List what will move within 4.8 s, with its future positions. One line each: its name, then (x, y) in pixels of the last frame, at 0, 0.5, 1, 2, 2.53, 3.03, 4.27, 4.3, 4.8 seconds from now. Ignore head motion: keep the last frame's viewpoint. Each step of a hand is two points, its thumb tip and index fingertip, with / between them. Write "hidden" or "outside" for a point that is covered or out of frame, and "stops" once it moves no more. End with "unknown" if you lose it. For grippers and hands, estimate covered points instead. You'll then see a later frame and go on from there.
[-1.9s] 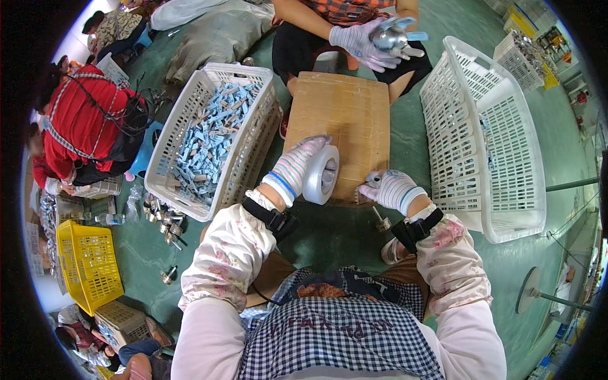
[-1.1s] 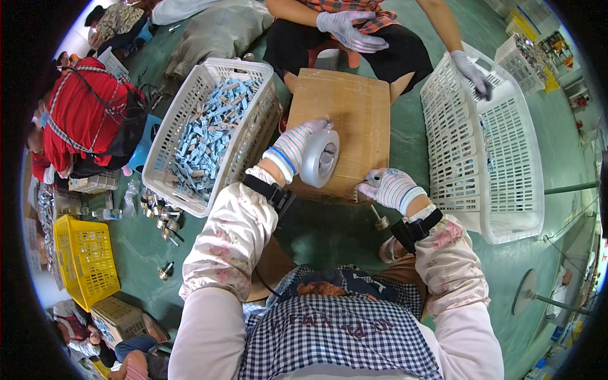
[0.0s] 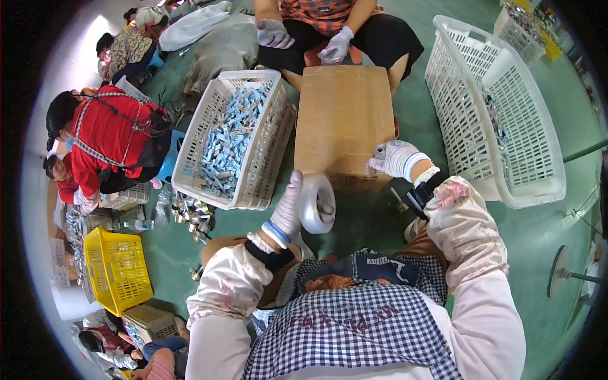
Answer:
roll of clear tape: (317, 204) (318, 213) (330, 195) (310, 202) (319, 199) (321, 200) (315, 201) stops
left hand: (290, 169)/(319, 188) (321, 190)/(322, 187) (331, 171)/(332, 170) (310, 173)/(312, 172) (320, 173)/(320, 171) (322, 172)/(321, 170) (317, 176)/(317, 172) stops
right hand: (370, 158)/(378, 151) (368, 160)/(377, 154) (383, 148)/(391, 143) (352, 155)/(366, 147) (359, 151)/(372, 143) (364, 147)/(378, 140) (356, 148)/(371, 142) (356, 148)/(371, 142) (354, 148)/(366, 144)

